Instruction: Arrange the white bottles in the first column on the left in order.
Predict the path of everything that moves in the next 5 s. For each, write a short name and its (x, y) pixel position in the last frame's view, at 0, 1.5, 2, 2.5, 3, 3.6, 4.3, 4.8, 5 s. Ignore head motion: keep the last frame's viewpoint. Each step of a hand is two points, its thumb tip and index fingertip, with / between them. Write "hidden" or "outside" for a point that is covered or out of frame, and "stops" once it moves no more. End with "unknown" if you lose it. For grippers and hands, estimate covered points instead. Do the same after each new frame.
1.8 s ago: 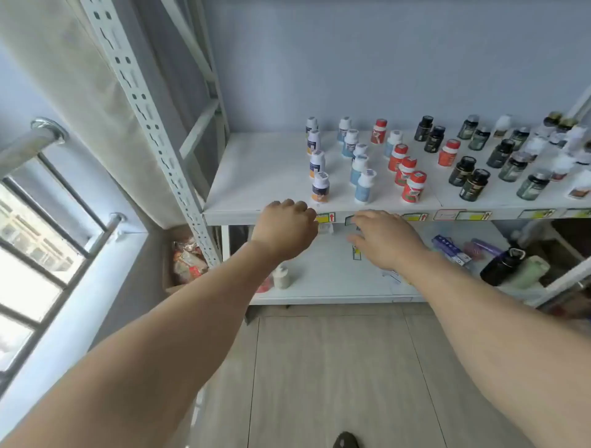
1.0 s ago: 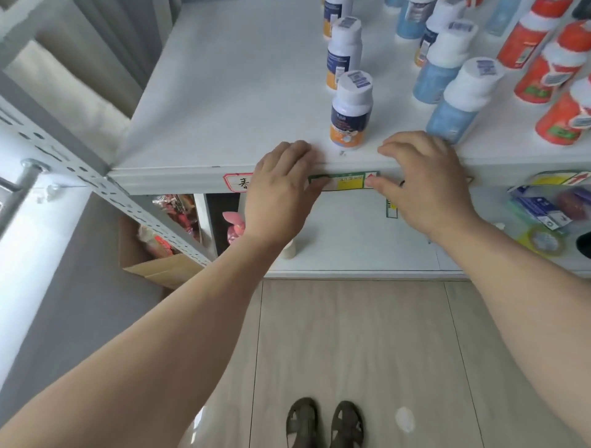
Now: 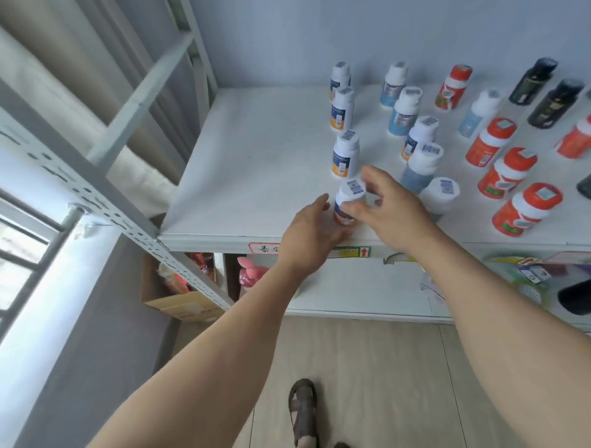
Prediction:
white bottle with navy and orange label: (345, 154) (345, 154) (345, 154) (346, 139) (350, 140) (346, 152) (349, 158) stops
white bottle with navy and orange label: (342, 109) (342, 109) (342, 109) (342, 109) (342, 109) (342, 109) (342, 107) (344, 98) (348, 93)
left hand: (348, 228)/(326, 196) (329, 209)/(322, 187) (329, 174)/(317, 159) (347, 161)/(346, 152) (350, 153)/(351, 152) (333, 162)/(325, 148) (333, 121)/(319, 116) (347, 108)/(346, 102) (349, 97)/(350, 97)
right hand: (341, 205)/(351, 178) (344, 198)/(346, 179) (347, 139)/(361, 123) (340, 126)/(345, 128) (341, 114)/(345, 123) (344, 152)/(342, 134) (337, 93)/(342, 79) (339, 78)/(342, 79) (341, 64)/(344, 74)

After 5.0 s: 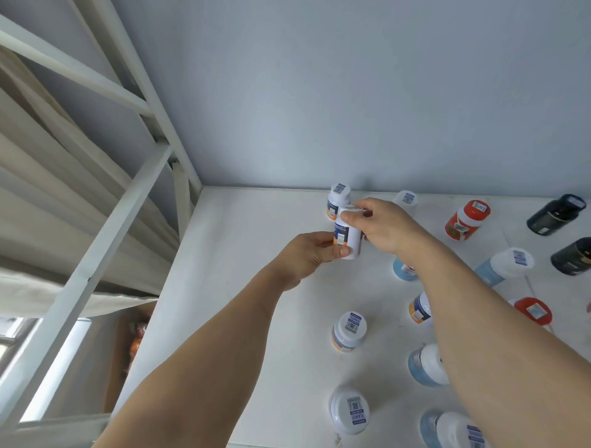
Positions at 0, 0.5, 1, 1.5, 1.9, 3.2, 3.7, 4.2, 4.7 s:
left hand: (349, 250)/(351, 241) (343, 241)/(345, 232) (340, 254)/(328, 232) (323, 227)/(314, 214) (332, 218)/(320, 202) (326, 207)/(324, 193) (333, 196)/(328, 195) (388, 252)/(371, 245) (433, 430)/(411, 405)
right hand: (341, 211)/(344, 217) (336, 204)/(333, 206) (343, 234)/(342, 217) (343, 192)/(352, 172) (333, 194)/(338, 187) (339, 192)/(340, 179) (352, 184)/(352, 180) (426, 251)/(420, 251) (540, 435)/(515, 400)

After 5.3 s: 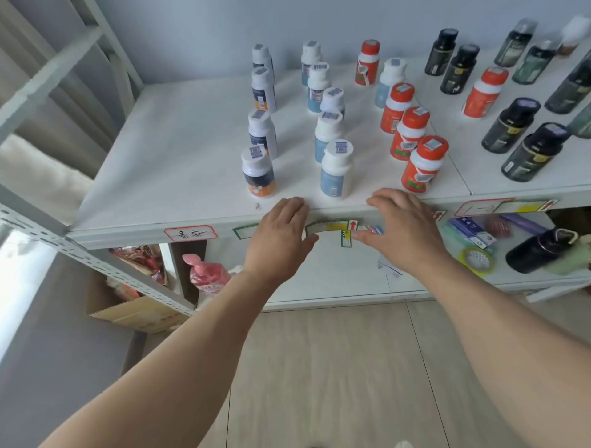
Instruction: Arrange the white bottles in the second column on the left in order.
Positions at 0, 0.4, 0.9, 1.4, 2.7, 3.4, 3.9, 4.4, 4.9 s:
white bottle with light blue label: (328, 134) (328, 134) (328, 134) (328, 134) (328, 134) (328, 134) (330, 128) (336, 107) (330, 112)
left hand: (314, 234)/(303, 205) (304, 225)/(302, 210) (307, 229)/(303, 211) (335, 202)/(316, 177) (343, 180)/(336, 169) (324, 143)/(313, 141) (326, 128)/(312, 121) (339, 112)/(339, 107) (329, 121)/(324, 119)
right hand: (354, 233)/(369, 200) (351, 224)/(369, 203) (352, 225)/(369, 205) (328, 166)/(336, 143) (333, 130)/(334, 130) (339, 112)/(346, 107) (325, 112)/(326, 109) (325, 66)/(333, 84) (326, 79)/(327, 82)

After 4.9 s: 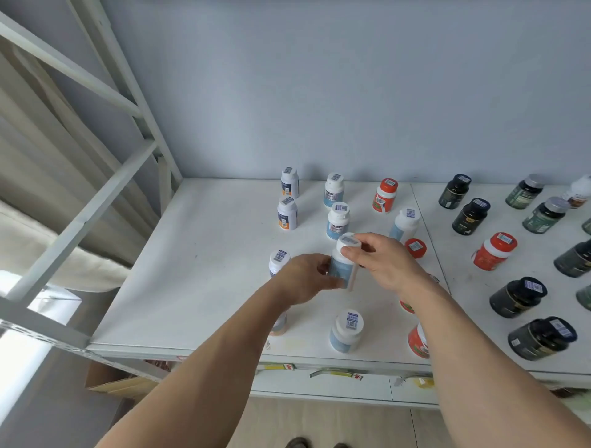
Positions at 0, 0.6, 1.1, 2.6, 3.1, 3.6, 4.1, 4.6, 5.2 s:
white bottle with light blue label: (344, 261) (339, 287) stops
white bottle with navy and orange label: (347, 248) (347, 248) (348, 249) (318, 221) (284, 230) stops
white bottle with light blue label: (338, 220) (338, 220) (338, 220) (338, 220) (338, 220) (338, 220) (339, 214) (343, 207) (341, 207)
left hand: (343, 280)/(338, 270) (331, 270)/(326, 251) (333, 243)/(330, 224) (300, 225)/(299, 216) (266, 220)/(268, 216) (283, 206)/(284, 203) (334, 224)/(325, 207) (343, 221)/(341, 218) (335, 219)/(327, 211)
right hand: (344, 246)/(344, 239) (341, 266)/(345, 252) (341, 242)/(351, 239) (317, 213)/(319, 204) (281, 232)/(284, 219) (297, 212)/(299, 200) (332, 214)/(336, 203) (337, 190)/(342, 193) (335, 195)/(338, 192)

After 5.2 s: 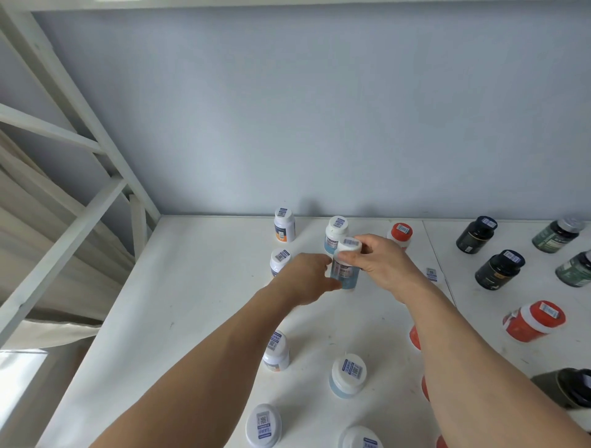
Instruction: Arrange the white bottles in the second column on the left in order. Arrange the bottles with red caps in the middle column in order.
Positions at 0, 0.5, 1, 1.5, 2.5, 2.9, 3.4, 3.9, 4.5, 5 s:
white bottle with light blue label: (335, 234) (335, 234) (336, 235) (340, 206) (331, 227) stops
left hand: (340, 281)/(330, 266) (328, 267)/(322, 247) (320, 240)/(314, 219) (334, 224)/(338, 212) (318, 236)/(317, 217) (321, 226)/(318, 217) (366, 263)/(352, 258) (490, 436)/(462, 395) outside outside
right hand: (340, 253)/(343, 245) (331, 274)/(337, 250) (331, 236)/(337, 218) (335, 190)/(337, 190) (327, 226)/(331, 215) (333, 224)/(342, 203) (396, 267)/(393, 262) (535, 439)/(510, 398) outside outside

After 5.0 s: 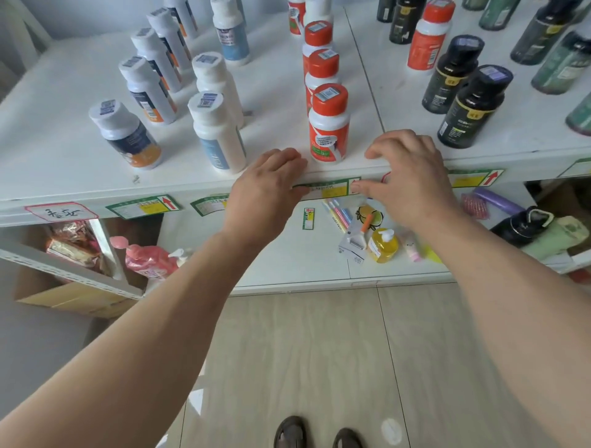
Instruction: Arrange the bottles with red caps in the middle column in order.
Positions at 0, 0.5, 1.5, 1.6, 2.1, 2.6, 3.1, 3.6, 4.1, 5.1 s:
red bottle with red cap: (329, 123) (329, 123) (337, 102) (336, 99) (336, 122) (332, 131) stops
red bottle with red cap: (322, 74) (322, 74) (322, 74) (322, 74) (322, 74) (322, 74) (323, 75) (330, 54) (325, 48) (322, 73)
left hand: (303, 189)/(298, 166) (310, 176)/(295, 144) (339, 116)/(339, 110) (337, 112)/(337, 107) (329, 129)/(313, 105) (314, 109)/(294, 88) (311, 58)/(290, 57) (329, 58)/(326, 60) (322, 51)/(322, 56) (300, 48)/(296, 34)
right hand: (352, 185)/(369, 156) (349, 152)/(368, 115) (317, 46)/(331, 54) (316, 39)/(330, 49) (325, 94)/(330, 80) (323, 63)/(332, 52) (305, 61)/(317, 45) outside/(324, 15) outside/(322, 15) (325, 6)/(338, 7)

